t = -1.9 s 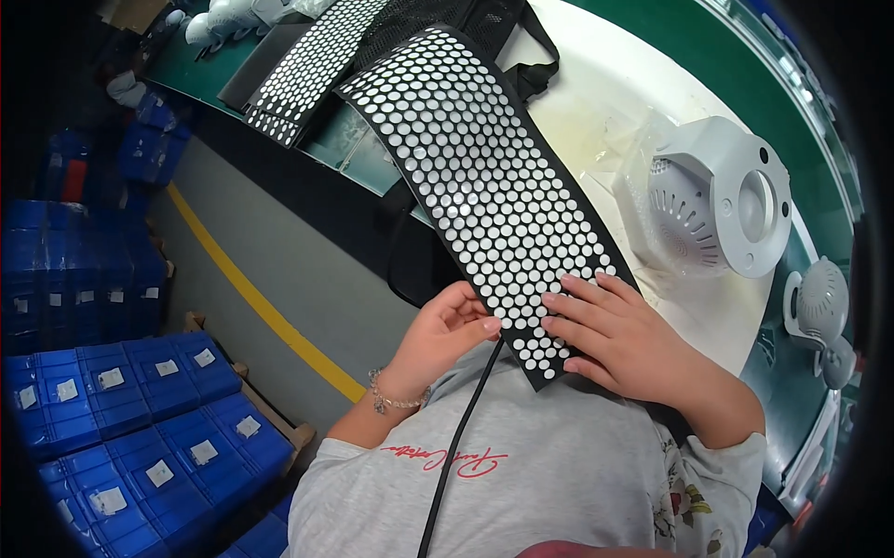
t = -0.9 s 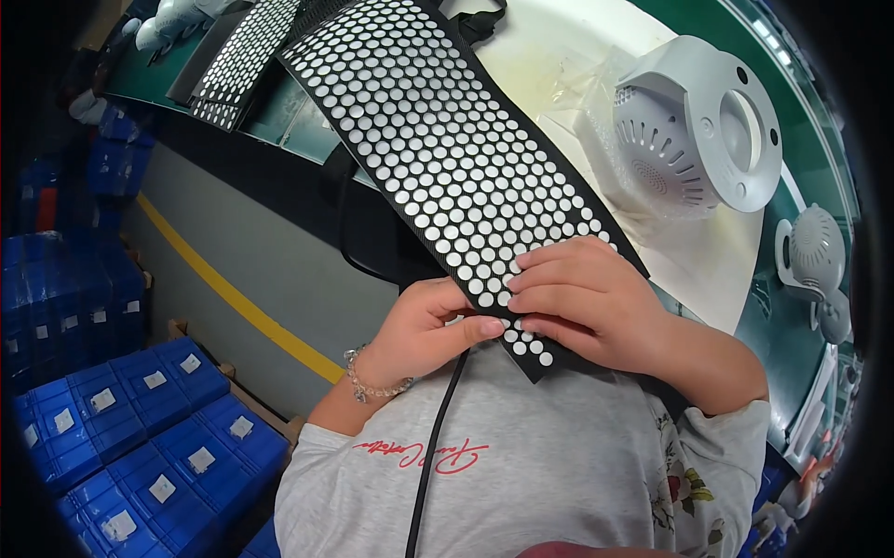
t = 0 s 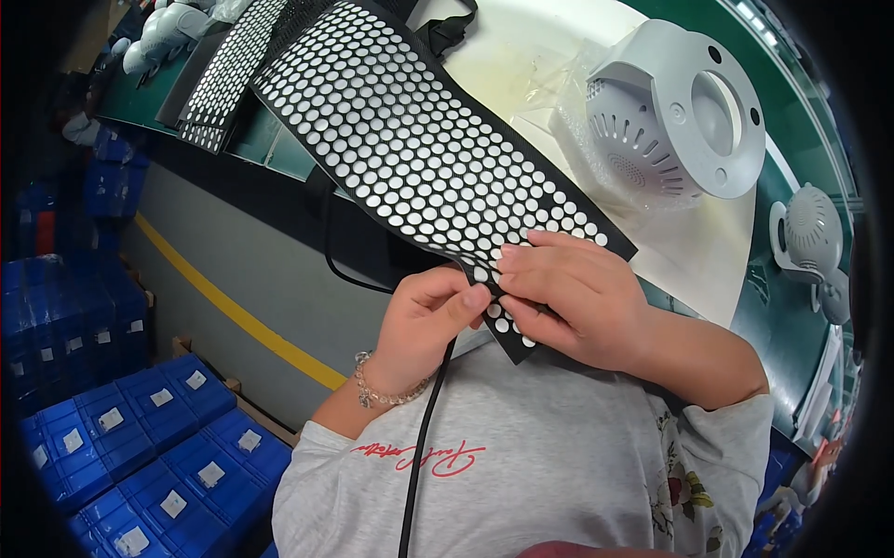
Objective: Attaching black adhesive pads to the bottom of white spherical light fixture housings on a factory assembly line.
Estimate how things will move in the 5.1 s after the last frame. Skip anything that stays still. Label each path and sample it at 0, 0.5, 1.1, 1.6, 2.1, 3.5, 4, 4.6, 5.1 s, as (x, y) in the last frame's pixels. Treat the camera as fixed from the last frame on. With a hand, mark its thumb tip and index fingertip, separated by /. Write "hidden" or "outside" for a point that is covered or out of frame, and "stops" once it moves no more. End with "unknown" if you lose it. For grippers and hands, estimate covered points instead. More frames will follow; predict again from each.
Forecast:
black sheet with white adhesive dots: (426, 160) (437, 146) (450, 153) (454, 151) (443, 141) (449, 127) (447, 123) (456, 120) (448, 119)
small round black pad: hidden hidden hidden hidden hidden (676, 136) (667, 132) (660, 137) (656, 140)
left hand: (484, 295)/(493, 304) (467, 285)/(477, 300) (465, 289)/(471, 284) (468, 287)/(472, 282) (493, 289)/(476, 289) (483, 268)/(472, 267) (470, 258)/(461, 260) (438, 246)/(441, 247) (421, 248)/(431, 247)
right hand: (518, 301)/(516, 282) (530, 326)/(537, 319) (718, 210)/(735, 203) (708, 215)/(729, 200) (630, 307)/(647, 282) (702, 141)/(693, 131) (677, 168)/(683, 130) (669, 200)/(676, 133) (729, 81)/(706, 64)

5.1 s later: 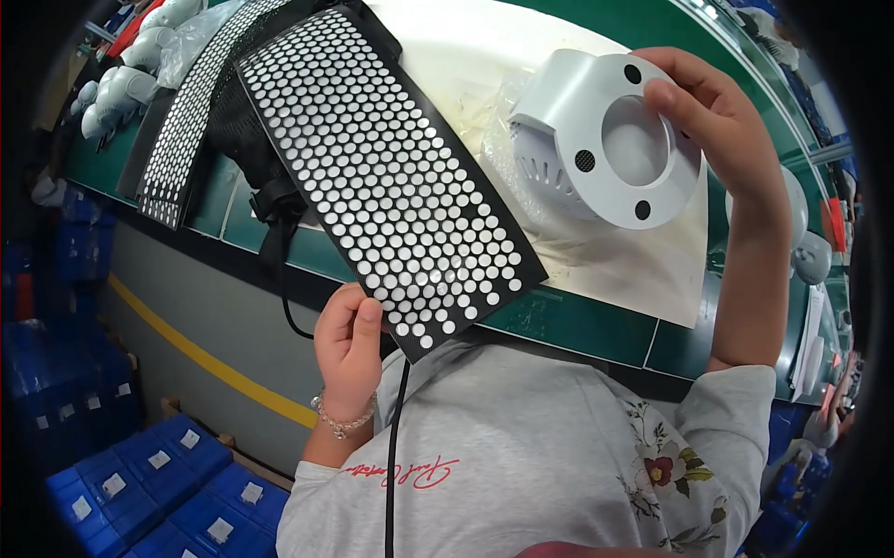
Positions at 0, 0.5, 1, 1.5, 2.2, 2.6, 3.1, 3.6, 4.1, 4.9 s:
black sheet with white adhesive dots: (380, 174) (391, 172) (389, 177) (386, 171) (383, 163) (378, 182) (374, 195) (400, 178) (400, 182) (379, 193)
white spherical fixture housing: (605, 139) (654, 23) (697, 50) (737, 71) stops
left hand: (371, 303)/(382, 300) (377, 300)/(385, 302) (371, 303)/(381, 302) (369, 296)/(381, 289) (371, 298)/(364, 264) (370, 297)/(335, 243) (373, 312)/(341, 256) (384, 297)/(374, 250) (356, 338)/(383, 274) (371, 363)/(371, 318)
right hand: (657, 83)/(633, 68) (675, 22)/(676, 22) (679, 70)/(681, 71) (674, 75)/(679, 63) (662, 65)/(663, 48) (539, 230)/(528, 186) (497, 258)/(473, 225) (498, 260)/(482, 243) (497, 261)/(489, 251) (454, 363)/(439, 356)

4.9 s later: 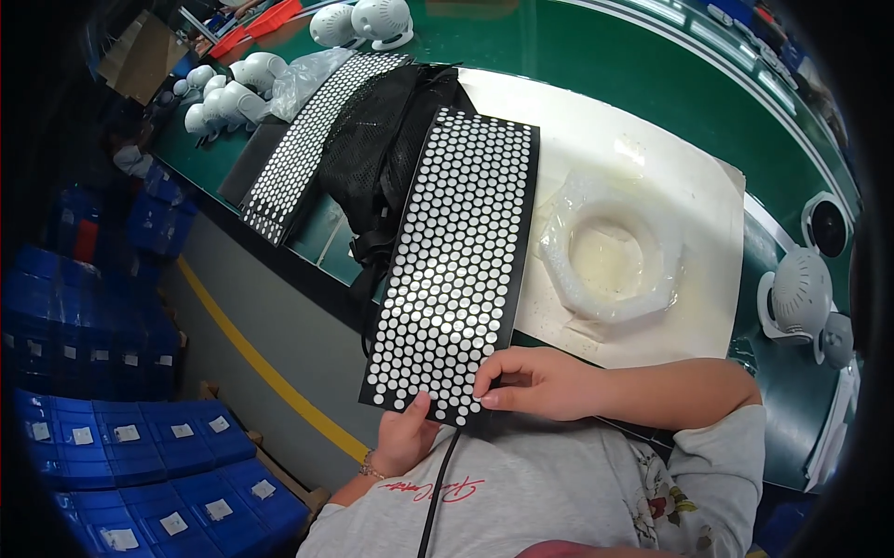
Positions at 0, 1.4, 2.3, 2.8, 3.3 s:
black sheet with white adhesive dots: (455, 258) (309, 133) (323, 128) (318, 138) (318, 138)
left hand: (422, 392)/(430, 358) (257, 199)/(251, 177) (288, 185)/(284, 172) (255, 194)/(248, 186) (230, 178)/(230, 184)
right hand: (489, 403)/(478, 396) (520, 393)/(512, 395) (539, 390)/(531, 389) (621, 405)/(618, 394) (679, 386)/(683, 343)

